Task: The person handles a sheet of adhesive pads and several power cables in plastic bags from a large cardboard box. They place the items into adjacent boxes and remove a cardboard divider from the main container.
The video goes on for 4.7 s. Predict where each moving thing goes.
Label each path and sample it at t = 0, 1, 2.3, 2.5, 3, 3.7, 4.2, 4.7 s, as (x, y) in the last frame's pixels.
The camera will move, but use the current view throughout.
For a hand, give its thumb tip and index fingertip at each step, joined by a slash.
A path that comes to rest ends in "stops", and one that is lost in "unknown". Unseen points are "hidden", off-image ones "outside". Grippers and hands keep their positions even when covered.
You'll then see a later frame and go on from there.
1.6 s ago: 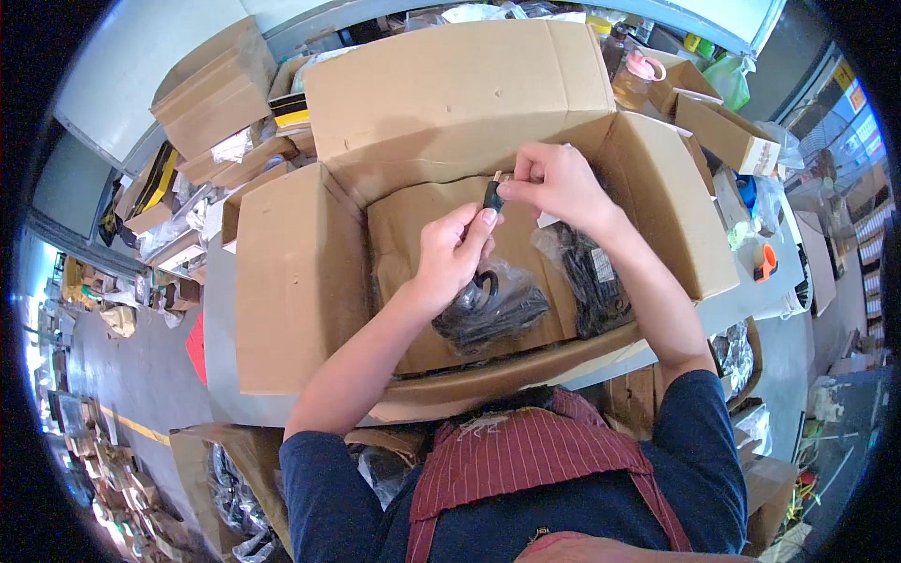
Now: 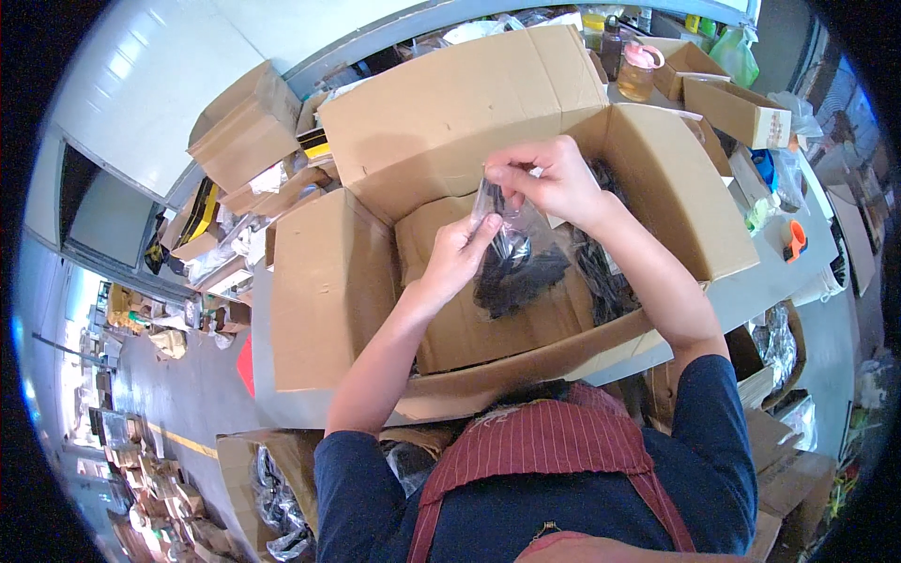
black power cable in clear plastic bag: (517, 262) (242, 499) hidden hidden hidden hidden hidden hidden
black power cable in clear plastic bag: (605, 183) (605, 183) (605, 183) (605, 183) (605, 183) (569, 187) (530, 151) (467, 261)
white sheet of adhesive pads: (527, 214) (527, 214) (547, 190) (545, 195) (488, 223) (446, 237) (423, 233) (423, 233)
left hand: (498, 225)/(506, 221) (240, 529)/(244, 541) (468, 225)/(453, 220) (480, 216)/(467, 210) (457, 195)/(460, 201) (430, 201)/(411, 205) (448, 191)/(450, 199) (500, 222)/(505, 228)
right hand: (498, 168)/(492, 171) (534, 123)/(525, 117) (569, 169)/(587, 138) (563, 179)/(575, 160) (526, 199)/(515, 189) (578, 205)/(589, 165) (578, 136)/(557, 105) (522, 201)/(499, 188)

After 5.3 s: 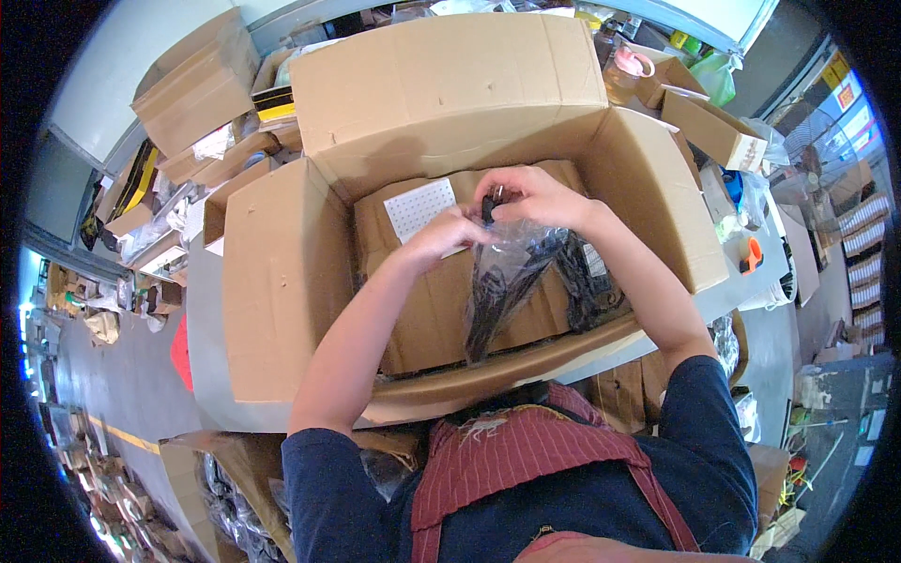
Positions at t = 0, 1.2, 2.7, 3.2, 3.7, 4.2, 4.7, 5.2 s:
white sheet of adhesive pads: (424, 214) (524, 146) (545, 216) (542, 217) (525, 194) (515, 204) stops
left hand: (492, 238)/(497, 221) (459, 181)/(475, 187) (507, 229)/(514, 211) (511, 221)/(517, 210) (488, 202)/(491, 195) (493, 206)/(496, 196) stops
right hand: (498, 220)/(482, 204) (495, 201)/(470, 174) (522, 175)/(515, 170) (520, 176)/(516, 171) (516, 165)/(516, 156) (495, 184)/(499, 179) stops

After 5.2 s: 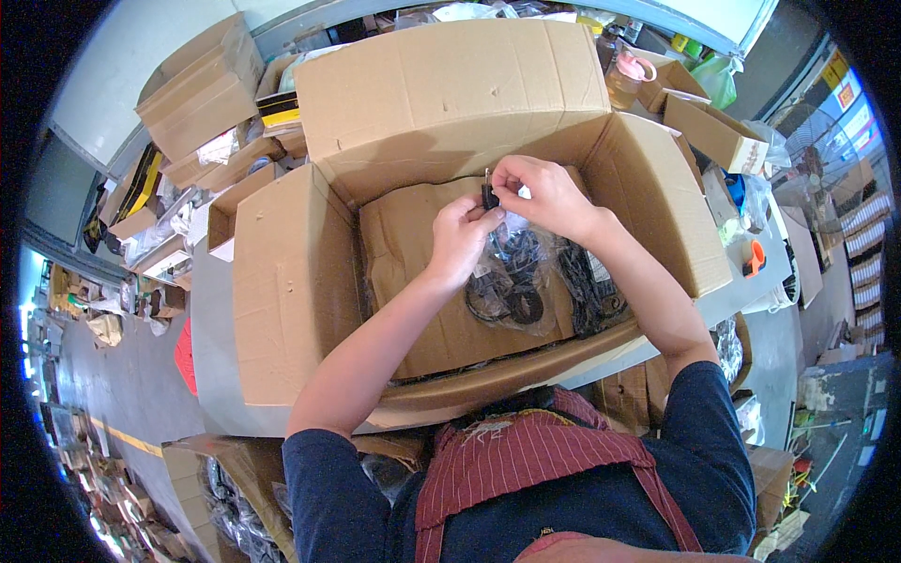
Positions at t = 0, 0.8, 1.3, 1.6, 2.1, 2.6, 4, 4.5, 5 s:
black power cable in clear plastic bag: (510, 276) (507, 277) (510, 273) (507, 279) (226, 338) hidden hidden hidden hidden
white sheet of adhesive pads: (517, 214) (534, 195) (555, 154) (529, 206) stops
left hand: (502, 212)/(503, 203) (497, 212)/(498, 204) (496, 209)/(497, 206) (496, 206)/(496, 205) (70, 369)/(71, 327) (122, 453)/(109, 441) (518, 264)/(518, 259) (512, 286)/(515, 276) (514, 243)/(514, 252)
right hand: (502, 194)/(505, 184) (534, 181)/(542, 173) (494, 202)/(497, 182) (520, 144)/(525, 142) (543, 130)/(545, 125) (545, 134)/(543, 141) (547, 224)/(559, 225) (525, 247)/(539, 234) (555, 252)/(570, 246)

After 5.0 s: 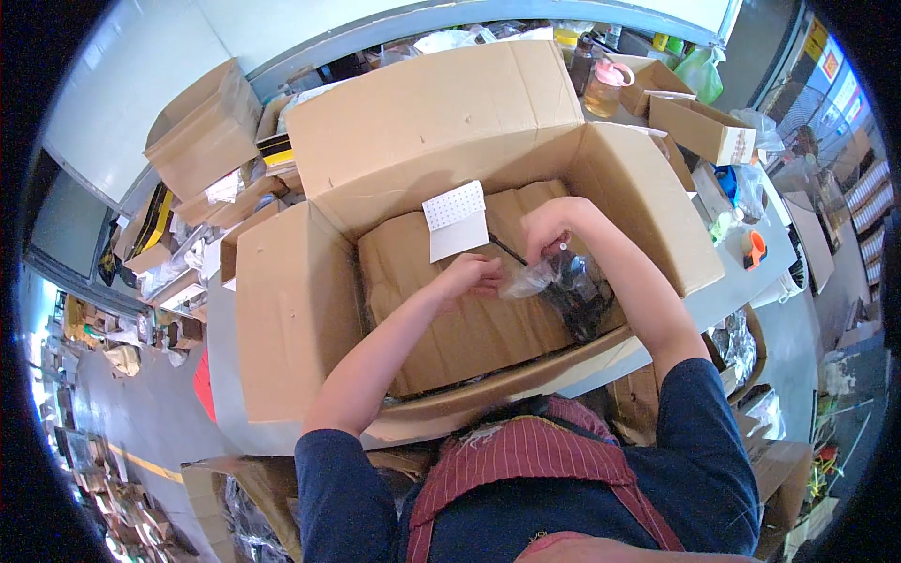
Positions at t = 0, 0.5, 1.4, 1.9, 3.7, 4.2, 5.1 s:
black power cable in clear plastic bag: (567, 290) (527, 290) (435, 309) (435, 312) (214, 436) (233, 508) hidden
left hand: (501, 261)/(504, 270) (497, 226)/(510, 235) (476, 221)/(475, 198) (479, 224)/(481, 211) (104, 414)/(100, 393) (214, 528)/(212, 524) (445, 272)/(420, 235)
right hand: (539, 266)/(552, 258) (497, 201)/(488, 211) (503, 185)/(503, 166) (502, 189)/(505, 176) (505, 164)/(488, 152) (483, 221)/(469, 214) (559, 208)/(561, 185)

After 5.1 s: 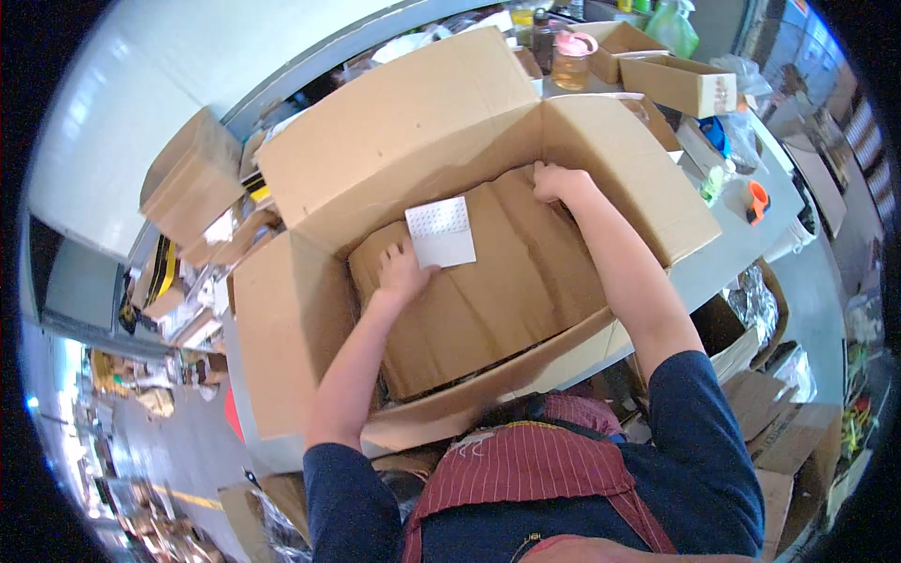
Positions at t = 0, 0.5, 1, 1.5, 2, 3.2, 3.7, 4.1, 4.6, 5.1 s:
white sheet of adhesive pads: (441, 234) (436, 222) (361, 172) (313, 166) (294, 149) (466, 225) (455, 221) (445, 215) (443, 219) (472, 211)
brown cardboard divider sheet: (486, 286) (481, 286) (476, 283) (477, 270) (664, 108) (688, 445) hidden hidden hidden hidden
left hand: (436, 274)/(407, 241) (414, 257)/(419, 239) (337, 204)/(337, 199) (299, 201)/(308, 200) (296, 193)/(313, 193) (415, 230)/(418, 225) (400, 227)/(405, 214) (386, 215)/(392, 205) (408, 227)/(410, 218) (400, 242)/(412, 210)
right hand: (540, 192)/(541, 168) (545, 223)/(560, 219) (537, 225)/(558, 213) (515, 185)/(509, 159) (766, 189)/(749, 169) (730, 364)/(726, 363) (626, 379)/(623, 386) (705, 326)/(701, 318) (491, 186)/(501, 196) (490, 182)/(480, 168)

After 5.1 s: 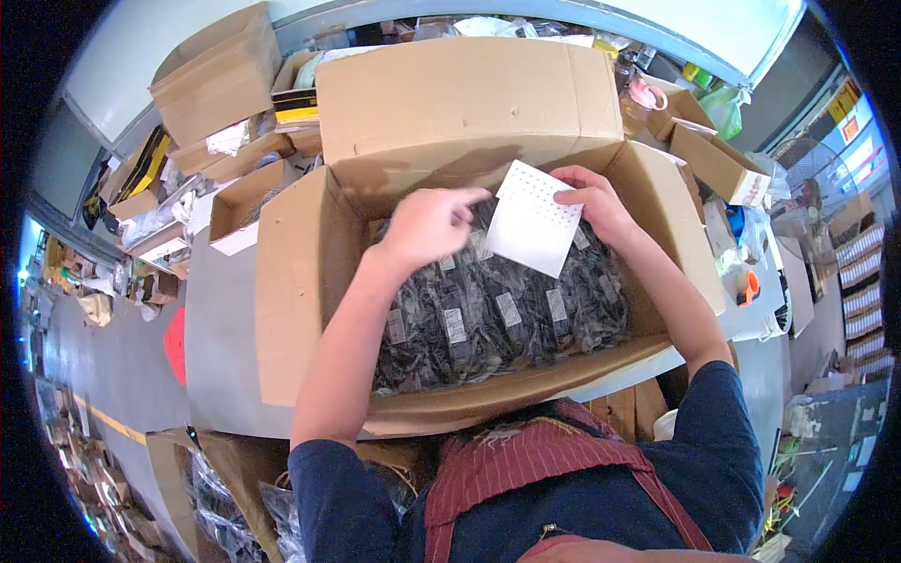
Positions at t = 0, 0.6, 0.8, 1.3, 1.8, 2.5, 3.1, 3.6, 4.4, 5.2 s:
white sheet of adhesive pads: (535, 218) (508, 238) (502, 190) (503, 217) (514, 246) (498, 254) (503, 270) (540, 314) stops
black power cable in clear plastic bag: (386, 241) (386, 241) (386, 241) (386, 241) (386, 241) (386, 241) (386, 241) (389, 255) (386, 252) (430, 195)
left hand: (456, 224)/(479, 196) (488, 219)/(487, 187) (470, 210)/(479, 202) (478, 200)/(469, 180) (495, 210)/(485, 191) (487, 199)/(485, 198) (488, 218)/(484, 217) (410, 234)/(391, 220) (405, 237)/(388, 235) (423, 224)/(433, 194)
right hand: (558, 197)/(547, 179) (543, 229)/(534, 189) (556, 206)/(552, 171) (551, 213)/(548, 176) (547, 208)/(549, 177) (546, 208)/(547, 207) (548, 220)/(548, 213) (553, 211)/(555, 207) (549, 222)/(551, 216) (590, 176)/(590, 171)

